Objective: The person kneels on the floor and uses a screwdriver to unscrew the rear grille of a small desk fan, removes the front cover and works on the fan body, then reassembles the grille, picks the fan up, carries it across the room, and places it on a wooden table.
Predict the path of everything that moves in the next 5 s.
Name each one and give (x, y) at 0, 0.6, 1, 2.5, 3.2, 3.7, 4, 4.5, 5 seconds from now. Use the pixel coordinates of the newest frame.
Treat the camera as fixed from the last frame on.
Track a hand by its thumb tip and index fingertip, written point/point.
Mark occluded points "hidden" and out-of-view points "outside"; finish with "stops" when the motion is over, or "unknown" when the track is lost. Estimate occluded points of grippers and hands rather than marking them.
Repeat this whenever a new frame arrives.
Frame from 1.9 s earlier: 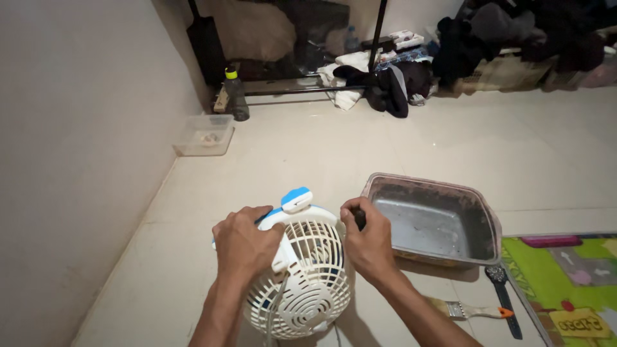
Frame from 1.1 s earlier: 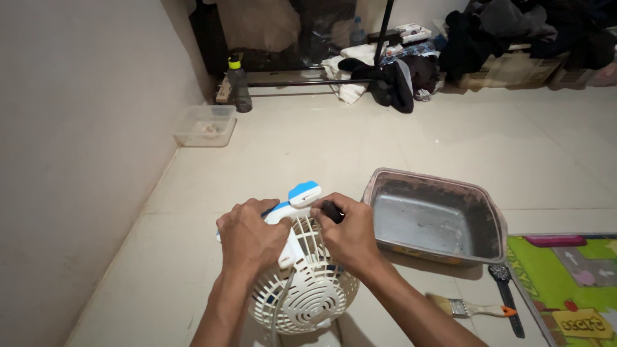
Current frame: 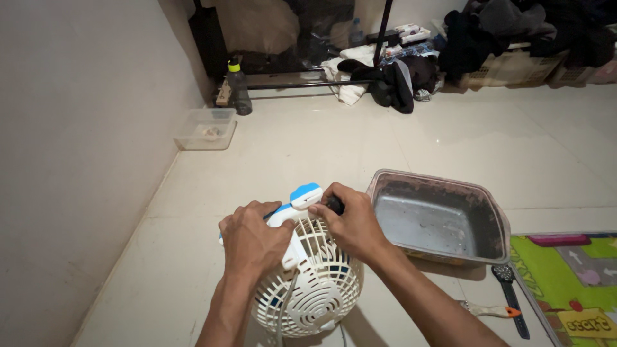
black-handled screwdriver: (334, 203) (335, 203) (345, 205) (333, 222) (327, 204) (331, 206) (329, 204) (330, 204) (326, 201)
left hand: (291, 223)/(279, 207) (291, 223)/(280, 207) (289, 221)/(278, 205) (281, 219)/(272, 204) (287, 209)/(281, 200) (293, 212)/(287, 202) stops
right hand: (313, 207)/(326, 209) (311, 209)/(326, 205) (331, 201)/(330, 203) (335, 233)/(336, 215) (326, 213)/(330, 200) (330, 213)/(333, 204) (329, 208)/(331, 202) (333, 206)/(333, 198) (330, 207)/(330, 197)

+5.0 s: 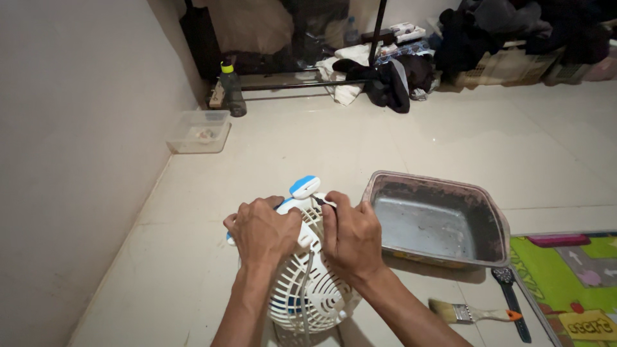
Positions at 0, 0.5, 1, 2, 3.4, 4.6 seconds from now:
white and blue desk fan: (304, 262) (303, 262) (303, 262) (301, 263) (300, 261) (273, 269)
black-handled screwdriver: (323, 202) (327, 207) (322, 204) (320, 204) (334, 214) (425, 234)
left hand: (290, 214)/(284, 206) (292, 214)/(272, 185) (292, 214)/(264, 184) (292, 215)/(257, 168) (287, 213)/(272, 200) (245, 230)/(228, 214)
right hand: (327, 209)/(327, 198) (327, 217)/(329, 193) (327, 211)/(326, 203) (325, 210)/(324, 203) (327, 216)/(333, 207) (422, 234)/(424, 230)

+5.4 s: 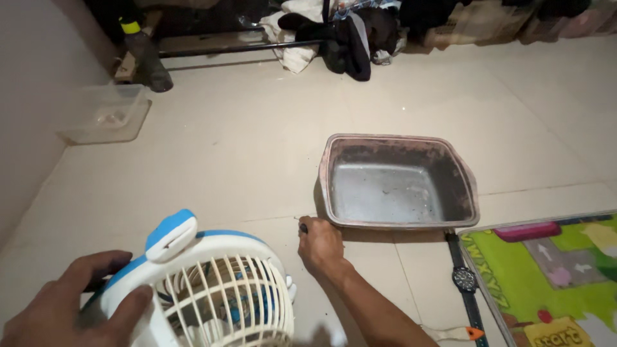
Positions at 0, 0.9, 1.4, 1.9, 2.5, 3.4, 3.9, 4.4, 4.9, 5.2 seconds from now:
white and blue desk fan: (198, 294) (200, 300) (245, 274) (263, 264) (264, 270) (269, 256) (271, 258) stops
black-handled screwdriver: (304, 228) (299, 227) (323, 189) (277, 190) (283, 191) (298, 186) (299, 189) (299, 190) (305, 193) (321, 201)
tiny metal screw: (296, 218) (302, 198) (306, 185) (249, 196) hidden hidden hidden hidden hidden hidden
left hand: (144, 292)/(114, 256) (141, 303)/(110, 266) (212, 236)/(190, 214) (242, 206)/(235, 192) (246, 208)/(244, 201) (197, 250)/(192, 249) (206, 243)/(199, 243) (206, 230)/(184, 229) (216, 226)/(190, 212) (227, 223)/(203, 200)
right hand: (303, 233)/(303, 231) (296, 231)/(299, 227) (305, 186)/(307, 192) (253, 194)/(259, 197) (260, 192)/(263, 196) (276, 184)/(277, 164) (277, 185)/(278, 166) (278, 185)/(279, 165) (284, 187)/(289, 166) (304, 199)/(313, 169)

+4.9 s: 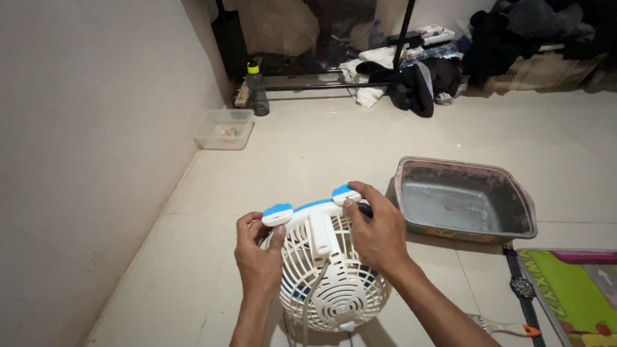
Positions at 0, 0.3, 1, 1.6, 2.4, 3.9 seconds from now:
white and blue desk fan: (328, 263) (332, 265) (325, 268) (327, 269) (362, 254) (365, 258)
black-handled screwdriver: (365, 209) (379, 218) (336, 194) (325, 199) (291, 235) (303, 229)
left hand: (284, 229)/(263, 215) (293, 228)/(275, 206) (289, 228)/(273, 207) (324, 201)/(318, 189) (295, 239)/(283, 230) (310, 233)/(297, 227)
right hand: (349, 201)/(353, 184) (364, 215)/(373, 189) (346, 212)/(343, 203) (342, 217)/(343, 207) (378, 200)/(378, 181) (381, 201)/(383, 181)

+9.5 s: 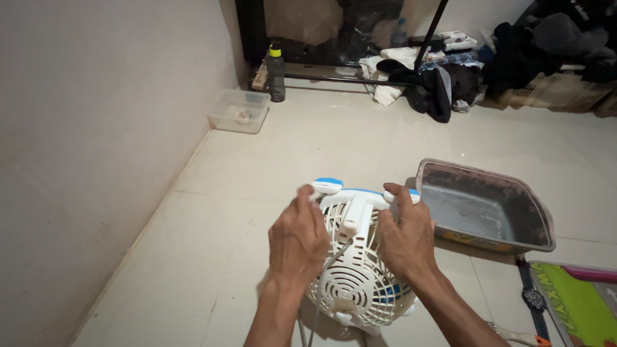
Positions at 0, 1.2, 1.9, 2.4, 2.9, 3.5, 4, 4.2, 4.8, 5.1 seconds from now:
white and blue desk fan: (356, 256) (353, 256) (352, 257) (349, 258) (349, 257) (361, 253) (371, 250) (372, 250) (377, 249) (387, 246)
black-handled screwdriver: (314, 203) (311, 203) (313, 203) (311, 203) (317, 199) (279, 237) (299, 248) (301, 246) (306, 246) (316, 241)
left hand: (316, 203)/(313, 194) (312, 202)/(310, 192) (314, 208)/(314, 194) (310, 205)/(303, 195) (314, 208)/(319, 192) (277, 236)/(270, 229) (296, 251)/(291, 246) (296, 249)/(290, 245) (307, 243)/(301, 240) (320, 241)/(310, 232)
right hand: (385, 211)/(389, 188) (384, 213)/(387, 189) (381, 215)/(386, 191) (378, 216)/(383, 191) (378, 214)/(384, 191) (389, 205)/(392, 184) (403, 202)/(404, 181) (404, 203)/(406, 181) (410, 200)/(409, 179) (418, 199)/(416, 177)

